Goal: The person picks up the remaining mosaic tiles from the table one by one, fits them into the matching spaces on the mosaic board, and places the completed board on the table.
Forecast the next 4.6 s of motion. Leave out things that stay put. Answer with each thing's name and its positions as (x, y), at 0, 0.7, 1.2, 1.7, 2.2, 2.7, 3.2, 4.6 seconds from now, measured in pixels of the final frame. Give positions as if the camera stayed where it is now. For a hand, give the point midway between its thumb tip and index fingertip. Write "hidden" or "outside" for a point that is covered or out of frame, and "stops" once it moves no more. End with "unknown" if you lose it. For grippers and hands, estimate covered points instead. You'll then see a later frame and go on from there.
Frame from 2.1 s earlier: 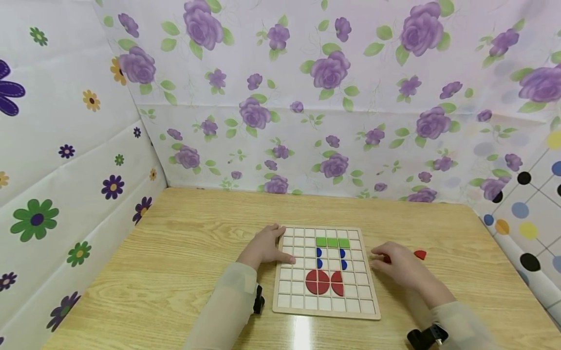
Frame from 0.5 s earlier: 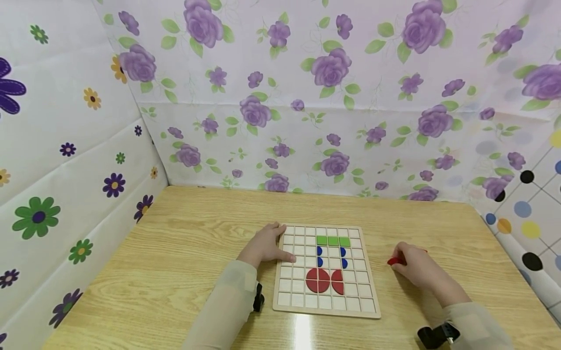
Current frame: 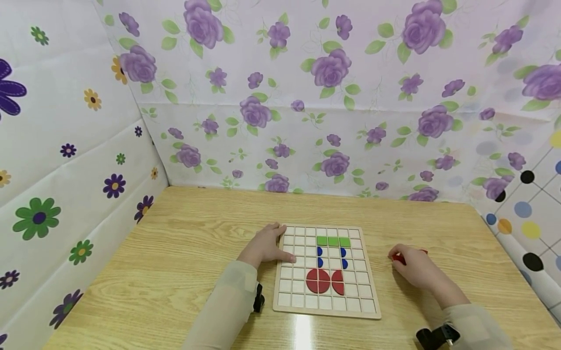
red quarter-circle tile: (398, 259) (389, 257) (382, 257) (378, 256) (372, 255) (368, 255) (362, 255) (353, 260)
right hand: (384, 257) (374, 257) (367, 256) (363, 254) (359, 253) (355, 252) (349, 253) (341, 257)

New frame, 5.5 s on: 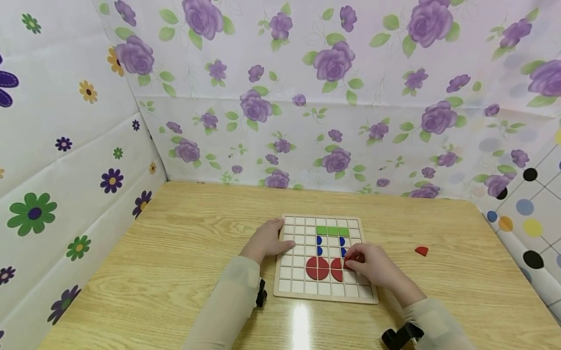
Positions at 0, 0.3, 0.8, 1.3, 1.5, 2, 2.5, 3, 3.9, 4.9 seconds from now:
right hand: (340, 259) (341, 259) (342, 262) (342, 257) (342, 256) (350, 253) (359, 253) (372, 251) (397, 248) (413, 250)

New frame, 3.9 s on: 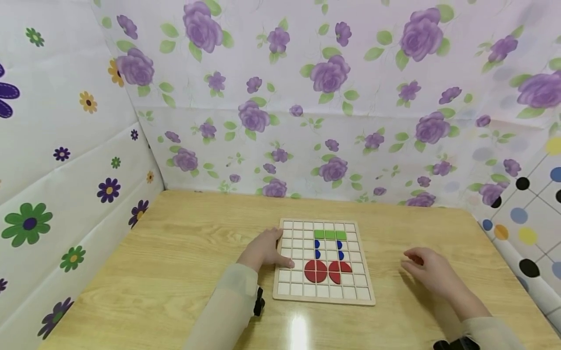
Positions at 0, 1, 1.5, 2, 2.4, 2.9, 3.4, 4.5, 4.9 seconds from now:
red quarter-circle tile: (418, 260) (419, 259) (420, 261) (417, 261) (411, 262) (397, 261) (389, 262) (370, 264) (361, 268)
right hand: (395, 256) (410, 258) (411, 260) (410, 258) (403, 258) (391, 256) (384, 255) (366, 258) (358, 263)

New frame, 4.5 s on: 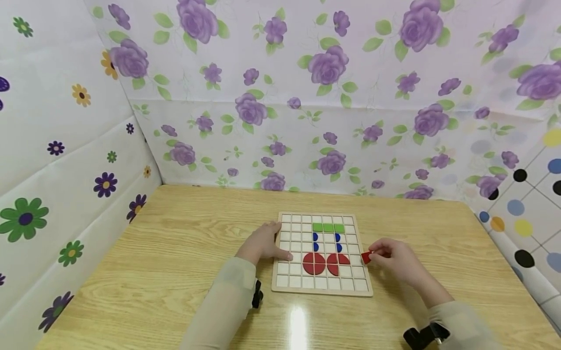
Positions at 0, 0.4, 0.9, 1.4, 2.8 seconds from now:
red quarter-circle tile: (367, 257) (358, 261) (352, 265) (347, 268) hidden
right hand: (364, 251) (356, 256) (350, 259) (345, 261) unknown

